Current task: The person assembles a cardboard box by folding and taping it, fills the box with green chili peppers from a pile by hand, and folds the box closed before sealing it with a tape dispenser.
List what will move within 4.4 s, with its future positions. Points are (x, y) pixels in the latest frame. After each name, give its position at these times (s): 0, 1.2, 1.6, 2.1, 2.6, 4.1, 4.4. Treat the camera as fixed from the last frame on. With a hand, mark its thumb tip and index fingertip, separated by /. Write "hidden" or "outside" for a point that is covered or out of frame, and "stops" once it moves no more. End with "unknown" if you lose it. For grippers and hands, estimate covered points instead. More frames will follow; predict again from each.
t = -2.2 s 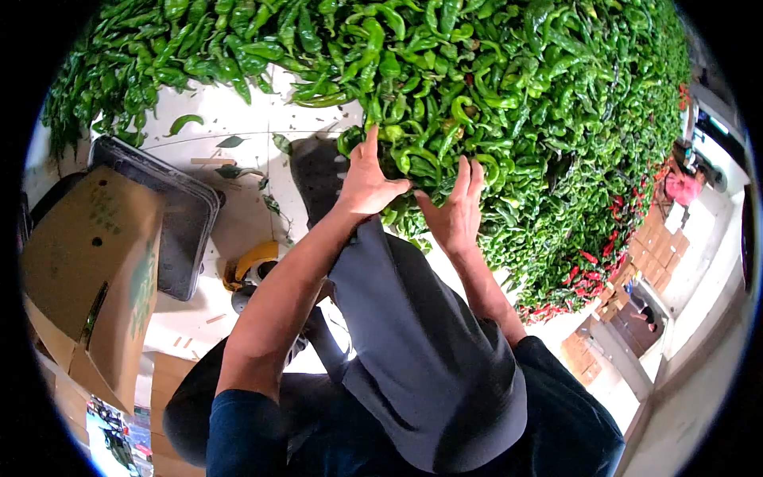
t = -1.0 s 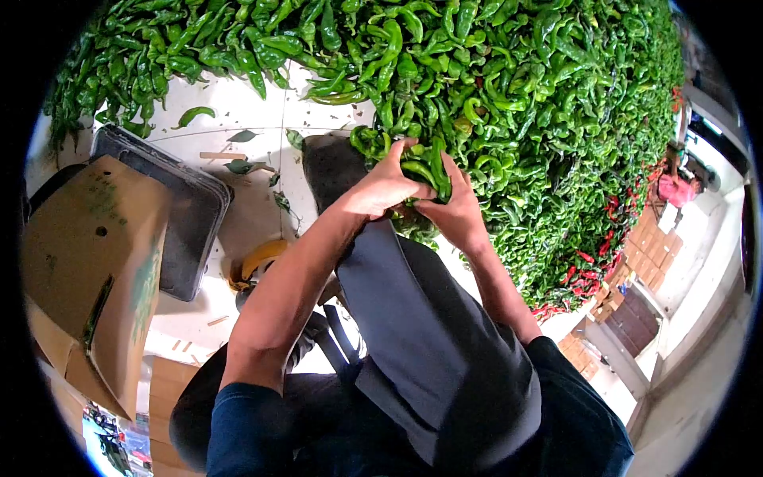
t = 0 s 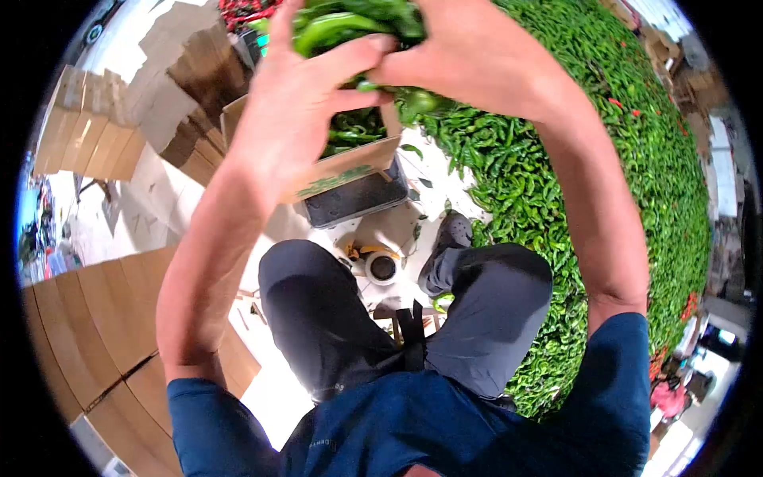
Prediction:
handful of green chili peppers: (355, 33) (313, 131) (313, 131) hidden hidden hidden hidden
left hand: (390, 47)/(336, 1) (179, 151)/(175, 122) (339, 184)/(341, 179) (379, 190)/(379, 154) (431, 203)/(430, 184) (479, 246)/(478, 239) (490, 250)/(475, 239)
right hand: (370, 62)/(348, 28) (473, 95)/(477, 81) (480, 310)/(484, 309) (511, 278)/(511, 283) (534, 252)/(531, 255) (494, 321)/(493, 322) (463, 316)/(453, 315)

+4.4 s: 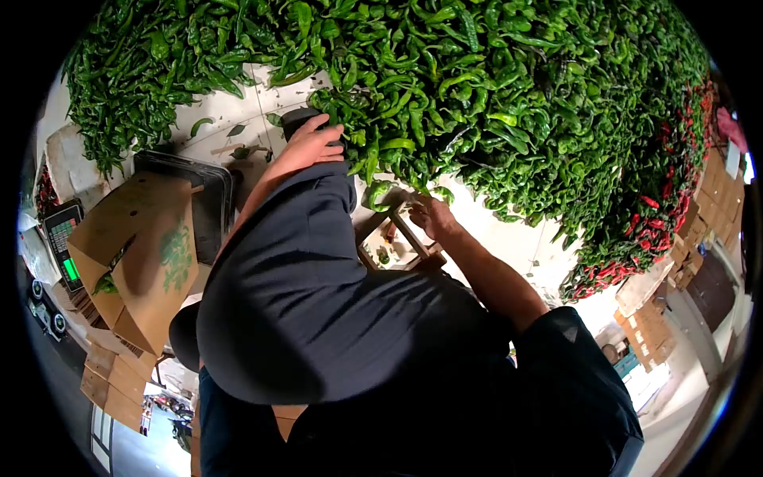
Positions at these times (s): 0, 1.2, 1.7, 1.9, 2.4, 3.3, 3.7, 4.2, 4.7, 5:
handful of green chili peppers: hidden (382, 145) (377, 133) (376, 127) (375, 131) (388, 127) (397, 117) (320, 21) hidden (110, 298)
left hand: (341, 125)/(328, 120) (352, 113)/(326, 110) (349, 89)/(322, 96) (344, 51)/(309, 62) (349, 73)/(343, 68) (401, 105)/(381, 73) (377, 138)/(367, 91) (294, 120)/(236, 35) unknown
right hand: (415, 193)/(408, 196) (379, 169)/(378, 172) (414, 125)/(382, 132) (430, 120)/(385, 125) (410, 114)/(380, 121) (421, 96)/(385, 108) (403, 116)/(378, 116) (321, 66)/(323, 30) unknown

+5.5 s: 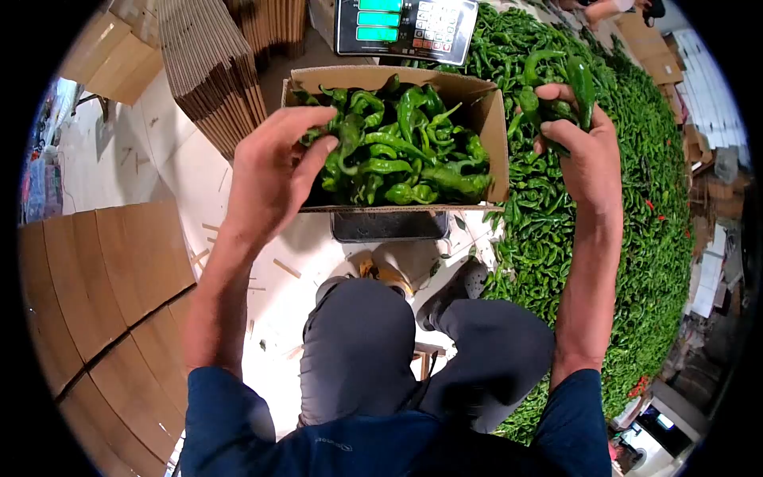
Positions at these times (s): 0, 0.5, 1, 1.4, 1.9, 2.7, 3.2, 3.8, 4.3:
small bunch of green chili peppers: (556, 93) (545, 96) (579, 119) (575, 232) (560, 259) (535, 66) (581, 206) (514, 133) (558, 184)
curved green chili pepper: (348, 137) (338, 138) (333, 143) (324, 148) hidden hidden hidden hidden hidden
left hand: (327, 144)/(332, 116) (298, 153)/(326, 123) (278, 143)/(307, 109) (306, 140)/(311, 116) (304, 128)/(302, 106) (236, 163)/(234, 142) (266, 155)/(265, 134) (260, 158)/(258, 142) (302, 99)/(284, 87)
right hand: (547, 123)/(536, 93) (539, 131)/(528, 98) (571, 150)/(566, 115) (566, 247)/(567, 227) (551, 273)/(552, 257) (525, 92)/(509, 81) (579, 212)/(568, 209) (508, 162)/(512, 157) (552, 204)/(553, 194)

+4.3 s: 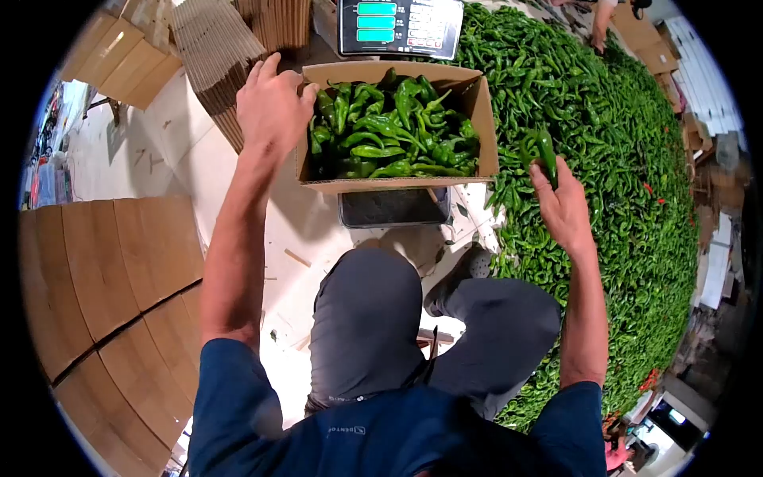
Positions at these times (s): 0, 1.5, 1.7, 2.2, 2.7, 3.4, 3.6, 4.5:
brown cardboard box: (396, 129) (396, 129) (396, 129) (396, 129) (396, 129) (397, 123) (393, 147) (395, 152)
left hand: (313, 90)/(297, 81) (399, 135)/(394, 102) (391, 146)/(400, 122) (407, 143)/(412, 89) (412, 138)/(404, 93) (293, 125)/(290, 116) (301, 148)/(295, 129) (331, 158)/(317, 108)
right hand: (536, 168)/(538, 162) (398, 77)/(410, 84) (409, 77)/(413, 81) (417, 94)/(420, 94) (472, 81)/(469, 74) (506, 132)/(506, 100) (489, 151)/(494, 114) (480, 155)/(489, 117)

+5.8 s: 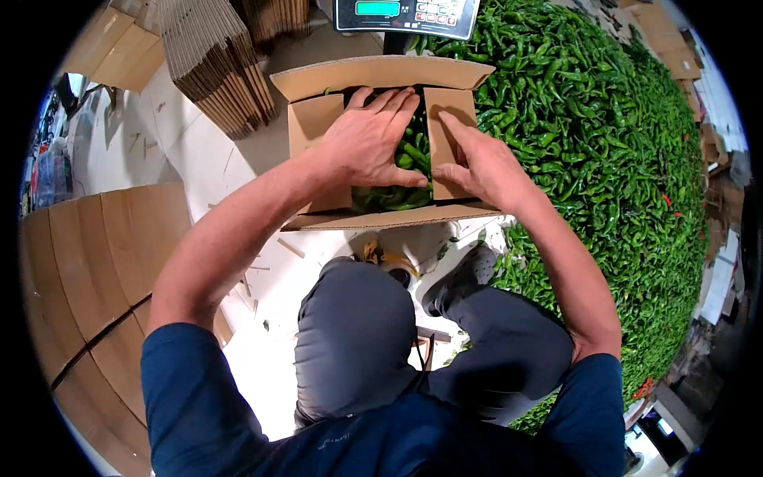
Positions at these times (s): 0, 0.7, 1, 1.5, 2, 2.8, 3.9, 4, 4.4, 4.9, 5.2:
brown cardboard box: (384, 147) (386, 151) (386, 149) (385, 150) (387, 166) (387, 166) (385, 139) (383, 140) (384, 144) stops
left hand: (421, 182)/(410, 97) (419, 185)/(420, 100) (416, 180)/(432, 114) (414, 200)/(425, 131) (398, 202)/(416, 165) (396, 192)/(417, 136) (387, 156)/(390, 90) (389, 158)/(392, 89) (402, 148)/(395, 95) (403, 126)/(399, 90) (407, 97)/(390, 91)
right hand: (437, 172)/(447, 113) (449, 172)/(443, 125) (452, 173)/(444, 101) (449, 159)/(433, 74) (444, 165)/(428, 132) (411, 239)/(419, 173) (416, 120)/(419, 87) (416, 120)/(419, 86) (411, 125)/(418, 89) (411, 119)/(418, 85) (416, 120)/(420, 85)

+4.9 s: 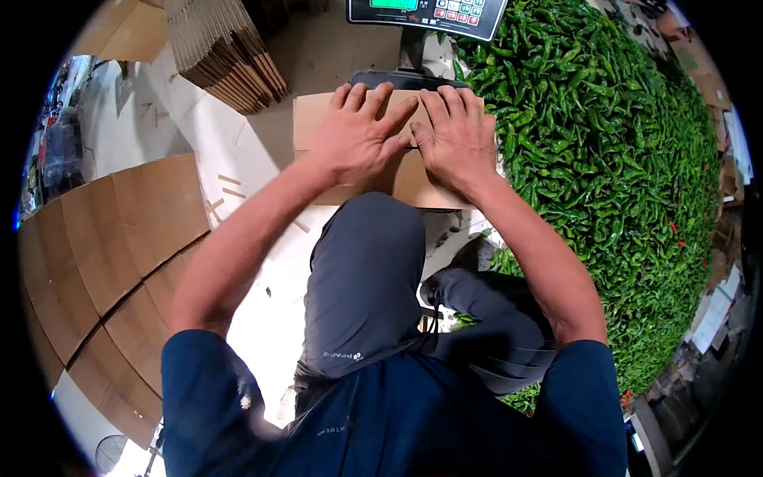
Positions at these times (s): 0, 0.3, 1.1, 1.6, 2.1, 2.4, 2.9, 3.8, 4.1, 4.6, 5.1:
brown cardboard box: (393, 149) (391, 152) (391, 153) (387, 151) (395, 151) (407, 149) (401, 151) (379, 152) (378, 151) (337, 172) (337, 172)
yellow tape dispenser: (367, 282) (367, 282) (367, 282) (367, 282) (367, 282) (367, 282) (453, 285) (431, 164) (407, 165) (402, 165) (395, 164)
left hand: (407, 135)/(408, 96) (415, 105)/(399, 95) (431, 114)/(410, 96) (441, 110)/(407, 99) (445, 115)/(413, 99) (442, 115)/(410, 101) (436, 111)/(408, 97) (420, 108)/(409, 100) (416, 116)/(411, 101) (343, 132)/(371, 148) (301, 145)/(302, 138)
right hand: (417, 127)/(428, 91) (422, 128)/(431, 92) (465, 120)/(482, 94) (455, 105)/(477, 94) (475, 203)/(474, 207) (428, 265)/(438, 257) (409, 255)/(410, 247) (455, 160)/(476, 132) (450, 169)/(464, 134) stops

